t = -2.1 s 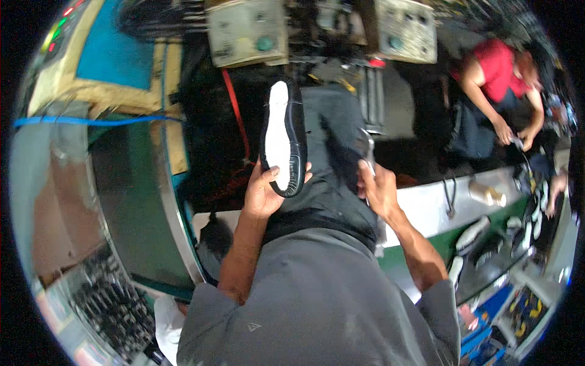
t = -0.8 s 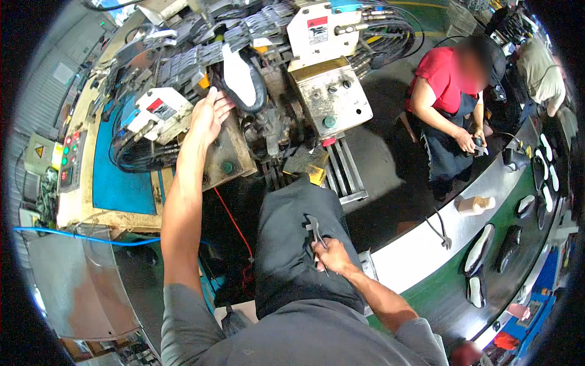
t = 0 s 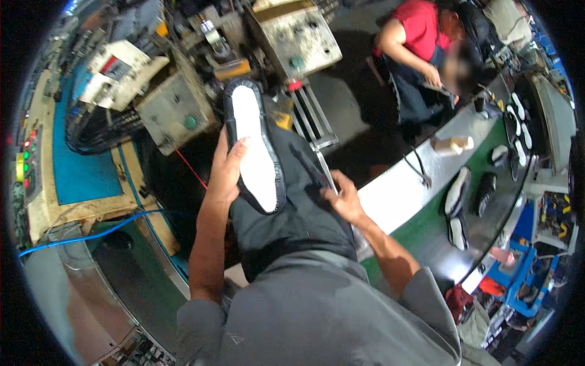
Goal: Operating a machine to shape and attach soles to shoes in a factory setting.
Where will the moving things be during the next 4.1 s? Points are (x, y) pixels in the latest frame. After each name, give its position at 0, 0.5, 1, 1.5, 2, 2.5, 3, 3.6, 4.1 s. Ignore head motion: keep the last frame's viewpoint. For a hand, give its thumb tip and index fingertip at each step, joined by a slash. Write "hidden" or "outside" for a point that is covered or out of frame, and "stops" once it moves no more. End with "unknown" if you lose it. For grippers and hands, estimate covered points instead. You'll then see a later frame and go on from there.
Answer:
metal lasting pliers: (327, 174) (290, 166) (310, 197) (309, 183) (375, 202) stops
black shoe with white insole: (253, 146) (280, 194) (232, 215) (133, 276) (133, 283) stops
black shoe with white insole: (458, 191) (458, 191) (458, 191) (458, 191) (458, 191) (454, 196) (430, 220) (317, 199) (291, 210)
left hand: (246, 138)/(239, 119) (278, 206)/(269, 184) (243, 219)/(265, 199) (153, 273)/(138, 271) (270, 165)/(270, 151) (250, 179)/(249, 170) (319, 177)/(321, 165) (295, 158)/(295, 139) (269, 168)/(270, 154)
right hand: (323, 193)/(324, 181) (302, 175)/(303, 164) (322, 210)/(319, 196) (320, 196)/(322, 192) (362, 204)/(373, 197) (440, 208)/(452, 210) (422, 221)/(425, 230) (317, 220)/(335, 189) (274, 188)/(286, 153)

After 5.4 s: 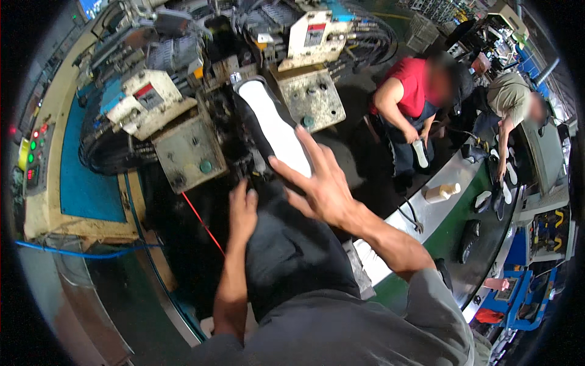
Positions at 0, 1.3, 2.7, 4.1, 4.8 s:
black shoe with white insole: (272, 130) (229, 39) (252, 98) stops
black shoe with white insole: (446, 278) (446, 278) (446, 278) (302, 245) (299, 245)
left hand: (252, 193)/(244, 179) (260, 213)/(252, 200) (248, 196)/(245, 183) (300, 221)/(292, 201) (285, 214)/(286, 201)
right hand: (294, 193)/(274, 162) (228, 76)/(221, 53) (417, 320)/(431, 319) (303, 241)/(312, 209) (321, 227)/(315, 204)

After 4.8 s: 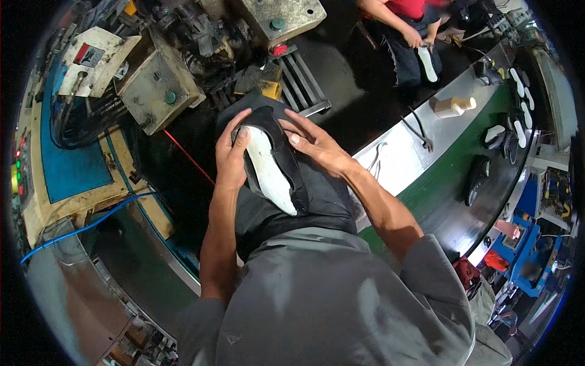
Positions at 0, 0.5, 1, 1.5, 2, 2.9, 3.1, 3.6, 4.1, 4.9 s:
black shoe with white insole: (176, 12) (176, 12) (176, 12) (176, 12) (176, 12) (170, 5) (143, 33) (169, 165) (193, 159) (197, 119)
black shoe with white insole: (272, 165) (281, 167) (287, 167) (290, 160) (285, 143) (271, 51) (205, 1) (175, 2) (168, 1) outside
left hand: (247, 128)/(249, 113) (267, 122)/(266, 109) (271, 129)/(268, 118) (279, 180)/(276, 161) (258, 129)/(239, 116) (167, 4)/(180, 5) (143, 49)/(170, 43) (157, 179)/(193, 157) (183, 167)/(216, 152) (186, 130)/(217, 120)
right hand: (290, 138)/(286, 112) (271, 141)/(271, 105) (278, 136)/(276, 105) (304, 177)/(312, 153) (304, 199)/(282, 173) (284, 110)/(258, 71) (223, 53)/(198, 22) (191, 47)/(173, 25) (190, 47)/(166, 23) (155, 1)/outside

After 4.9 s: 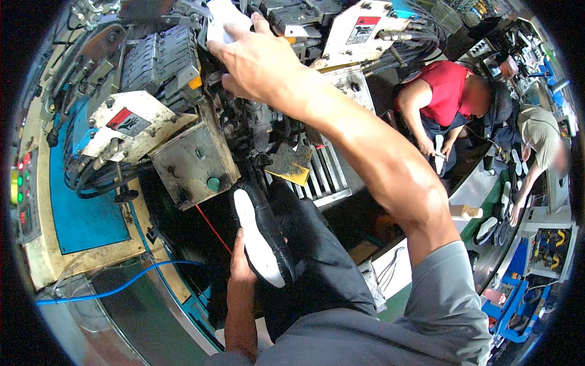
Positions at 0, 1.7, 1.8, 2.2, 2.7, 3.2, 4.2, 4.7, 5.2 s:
black shoe with white insole: (227, 20) (265, 113) stops
black shoe with white insole: (468, 273) (468, 273) (468, 273) (468, 273) (476, 280) (441, 303) (320, 269) stops
left hand: (236, 228)/(266, 221) (326, 248)/(328, 232) (368, 276)/(374, 268) (357, 268)/(362, 261) (288, 250)/(288, 242) (364, 265)/(366, 249) (302, 280)/(308, 256) (309, 256)/(307, 225) (316, 252)/(308, 227)
right hand: (225, 72)/(215, 38) (396, 272)/(392, 268) (389, 314)/(388, 314) (411, 307)/(413, 312) (445, 275)/(462, 277) (416, 289)/(410, 285) (341, 262)/(336, 249) (319, 278)/(330, 234) (317, 268)/(329, 232)

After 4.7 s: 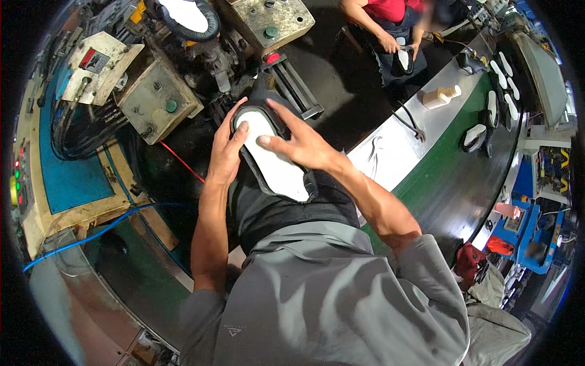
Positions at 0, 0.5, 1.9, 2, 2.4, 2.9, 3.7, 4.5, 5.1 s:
black shoe with white insole: (186, 15) (186, 15) (186, 15) (186, 15) (186, 15) (186, 15) (186, 15) (164, 164) (208, 211)
black shoe with white insole: (272, 154) (275, 153) (291, 142) (291, 141) (291, 132) (285, 121) (288, 66) outside (165, 6)
left hand: (246, 121)/(246, 101) (254, 118)/(245, 101) (269, 115)/(266, 104) (273, 113)/(268, 102) (288, 149)/(275, 129) (272, 133)/(266, 125) (175, 49)/(177, 46) (139, 180)/(175, 151) (185, 208)/(213, 192)
right hand: (262, 145)/(272, 106) (259, 136)/(266, 99) (279, 118)/(278, 97) (277, 119)/(279, 97) (306, 160)/(311, 137) (305, 185)/(286, 154) (316, 160)/(304, 132) (192, 50)/(174, 27) (195, 56)/(175, 30)

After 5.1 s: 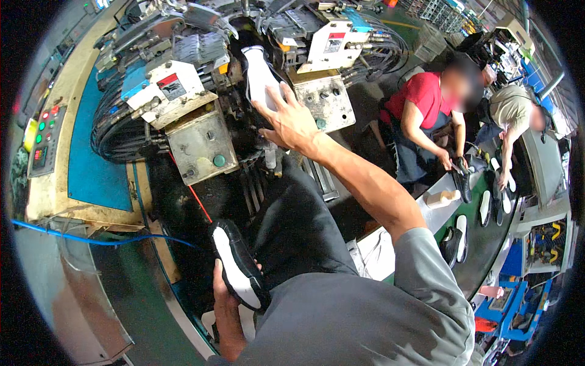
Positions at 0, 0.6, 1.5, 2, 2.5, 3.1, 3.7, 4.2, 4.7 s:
black shoe with white insole: (238, 265) (249, 223) (244, 197) (225, 244) hidden hidden hidden hidden hidden
black shoe with white insole: (261, 81) (249, 41) hidden hidden hidden (251, 48) stops
black shoe with white insole: (449, 245) (449, 245) (449, 245) (449, 245) (449, 245) (449, 245) (473, 256) (358, 232) (303, 234)
left hand: (215, 257)/(243, 250) (232, 213)/(248, 212) (230, 194)/(238, 183) (215, 252)/(217, 240) (177, 224)/(172, 217) (338, 231)/(343, 224) (351, 235)/(354, 228) (339, 175)/(350, 179) (286, 192)/(287, 184)
right hand: (263, 131)/(254, 100) (245, 78)/(240, 52) (274, 184)/(272, 178) (268, 239)/(262, 230) (326, 227)/(322, 220) (421, 284)/(429, 288) (407, 283)/(405, 283) (352, 260)/(366, 241) (303, 217)/(312, 193)

